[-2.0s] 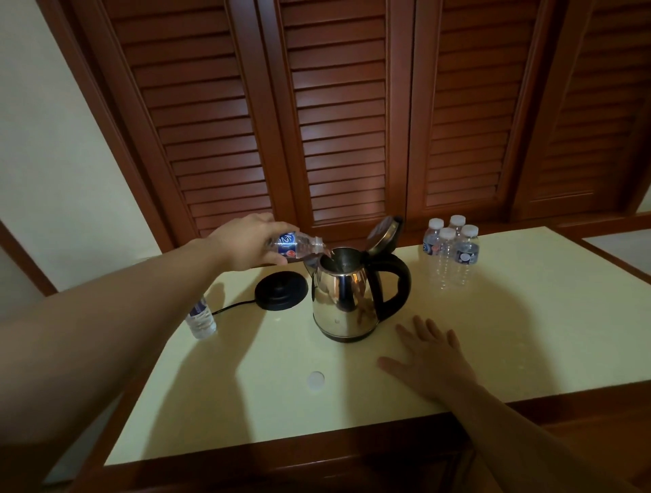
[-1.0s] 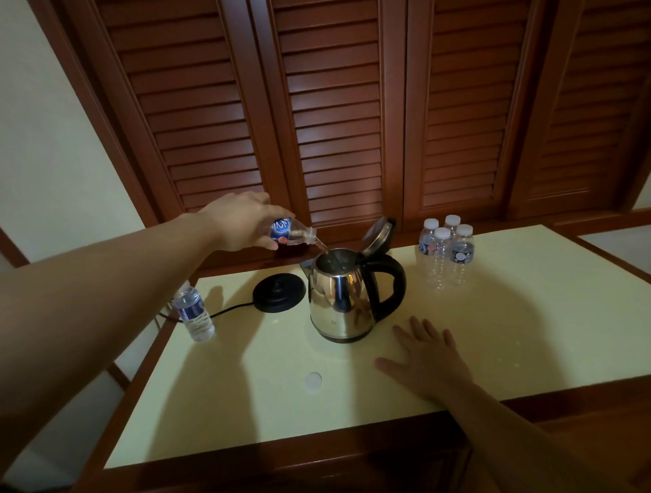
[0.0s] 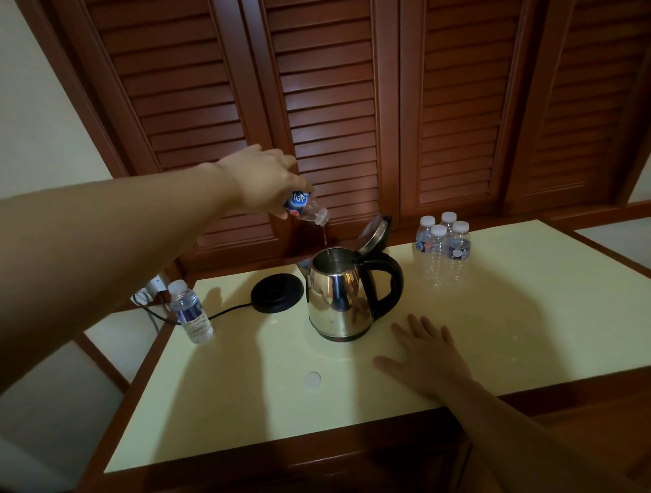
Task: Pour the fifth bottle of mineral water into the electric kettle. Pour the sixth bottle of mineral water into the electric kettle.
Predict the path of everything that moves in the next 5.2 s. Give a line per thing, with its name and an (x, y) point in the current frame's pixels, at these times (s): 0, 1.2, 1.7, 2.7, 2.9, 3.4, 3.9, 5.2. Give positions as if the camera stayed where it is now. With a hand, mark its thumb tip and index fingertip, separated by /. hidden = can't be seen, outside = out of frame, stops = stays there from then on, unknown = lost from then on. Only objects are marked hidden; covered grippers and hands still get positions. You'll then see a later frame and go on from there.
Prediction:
water bottle with blue and red label: (295, 201) (236, 359) (270, 360) (428, 326) (450, 312) (489, 285) (489, 268) (459, 269)
white bottle cap: (312, 380) hidden (305, 341) (461, 314) (481, 299) (502, 261) (489, 240) (465, 241)
left hand: (288, 215)/(314, 183) (251, 375)/(245, 338) (281, 376)/(279, 336) (433, 345)/(432, 306) (457, 330)/(448, 294) (494, 303)/(476, 274) (464, 319)/(433, 297) (261, 393)/(256, 367)
right hand: (378, 356)/(394, 319) (303, 391)/(311, 367) (305, 342)/(305, 333) (449, 301)/(462, 324) (474, 299)/(475, 301) (482, 282)/(495, 277) (472, 264)/(490, 260) (301, 376)/(300, 358)

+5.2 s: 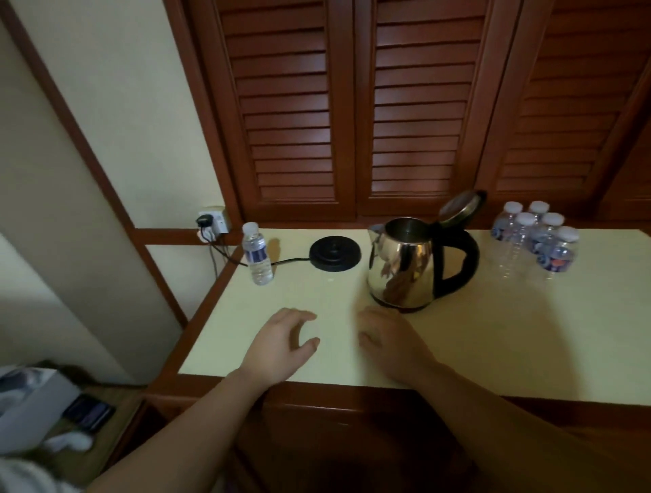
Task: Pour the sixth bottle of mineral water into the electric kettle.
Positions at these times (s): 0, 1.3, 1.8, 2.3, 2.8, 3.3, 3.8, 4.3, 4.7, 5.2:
water bottle with dark blue label: (257, 255) (303, 297) (309, 306) (316, 308) (318, 308) (317, 308) (321, 302) (351, 238) (362, 226) (354, 214)
white bottle cap: (250, 228) (300, 267) (308, 276) (311, 277) (313, 275) hidden hidden hidden hidden (382, 332)
left hand: (319, 339)/(316, 316) (319, 320)/(307, 297) (321, 331)/(312, 308) (324, 331)/(314, 311) (325, 329)/(315, 307) (326, 331)/(315, 311) (335, 317)/(322, 290) (367, 248)/(352, 224) (372, 244)/(367, 215) (352, 230)/(358, 200)
right hand: (358, 333)/(356, 317) (333, 352)/(342, 312) (310, 286)/(320, 270) (299, 283)/(316, 280) (298, 279)/(316, 274) (352, 282)/(350, 270) (388, 335)/(400, 324) (423, 334)/(444, 302) stops

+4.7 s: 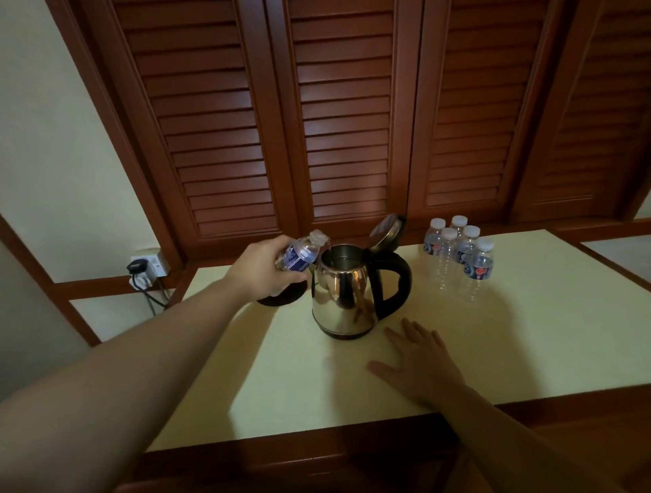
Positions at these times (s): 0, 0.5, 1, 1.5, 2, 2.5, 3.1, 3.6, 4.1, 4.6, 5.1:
water bottle with dark blue label: (296, 258) (288, 247) (284, 238) (284, 232) (288, 227) (290, 224) (295, 218) (313, 221) (306, 221) (261, 302) (258, 338)
white bottle cap: hidden (329, 365) (329, 365) (329, 365) (329, 365) (329, 365) (329, 365) (329, 365) (329, 365) (326, 356) (324, 346)
left hand: (306, 277)/(299, 248) (285, 265)/(289, 233) (280, 254)/(286, 224) (279, 247)/(287, 215) (280, 246)/(292, 209) (284, 242)/(297, 206) (286, 235)/(306, 205) (299, 230)/(327, 203) (306, 241)/(304, 205) (277, 320)/(263, 297) (270, 359)/(264, 324)
right hand: (371, 360)/(387, 323) (372, 360)/(386, 323) (373, 359)/(386, 324) (373, 359)/(386, 323) (373, 359)/(386, 323) (373, 359)/(386, 323) (374, 359)/(387, 323) (374, 359)/(388, 323) (374, 358)/(388, 324) (351, 359)/(358, 333) (310, 318)/(318, 329)

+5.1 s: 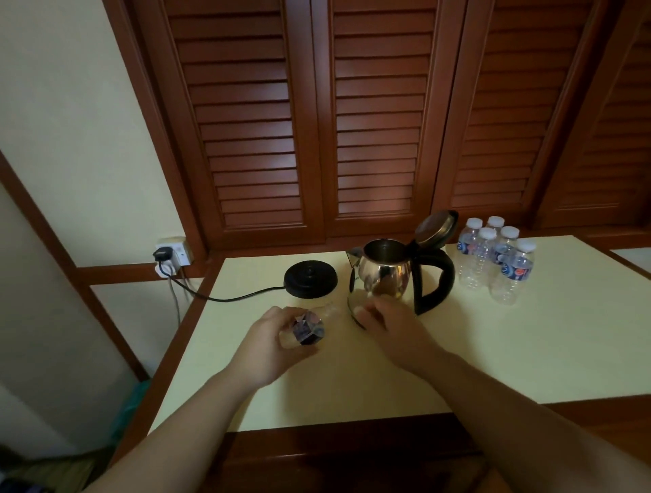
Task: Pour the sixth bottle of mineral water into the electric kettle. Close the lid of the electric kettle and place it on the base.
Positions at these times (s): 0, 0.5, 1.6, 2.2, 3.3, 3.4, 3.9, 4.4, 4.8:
water bottle with dark blue label: (306, 327) (341, 339) (502, 307) (488, 274) stops
white bottle cap: (373, 337) (375, 325) (515, 276) (496, 246) stops
left hand: (317, 349)/(310, 314) (348, 358)/(352, 322) (522, 319)/(499, 298) (506, 286)/(479, 270) (383, 304)/(348, 262) (386, 298)/(353, 245) (392, 289)/(347, 245) (381, 299)/(368, 260) (387, 304)/(354, 254)
right hand: (358, 309)/(364, 321) (375, 326)/(369, 314) (547, 318)/(550, 316) (544, 325)/(539, 305) (443, 250)/(470, 218) (433, 237)/(458, 208) (366, 248)/(360, 234) (388, 272)/(418, 223) (396, 284)/(439, 249)

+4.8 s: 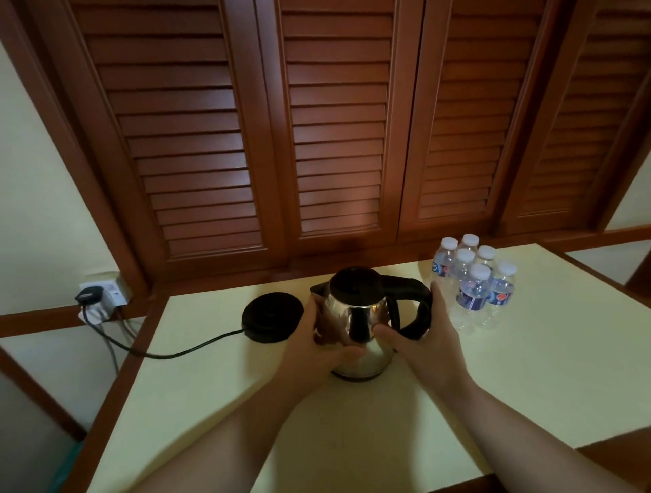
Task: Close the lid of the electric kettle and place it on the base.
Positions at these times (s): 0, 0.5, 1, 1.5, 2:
steel electric kettle with hinged lid: (356, 324) (303, 282) (271, 284) (269, 290) (269, 309)
left hand: (365, 354)/(322, 291) (308, 303)/(282, 260) (274, 298)/(249, 261) (271, 307)/(245, 261) (268, 332)/(235, 279)
right hand: (374, 331)/(418, 282) (319, 274)/(363, 233) (284, 277)/(327, 235) (278, 282)/(318, 243) (286, 306)/(314, 263)

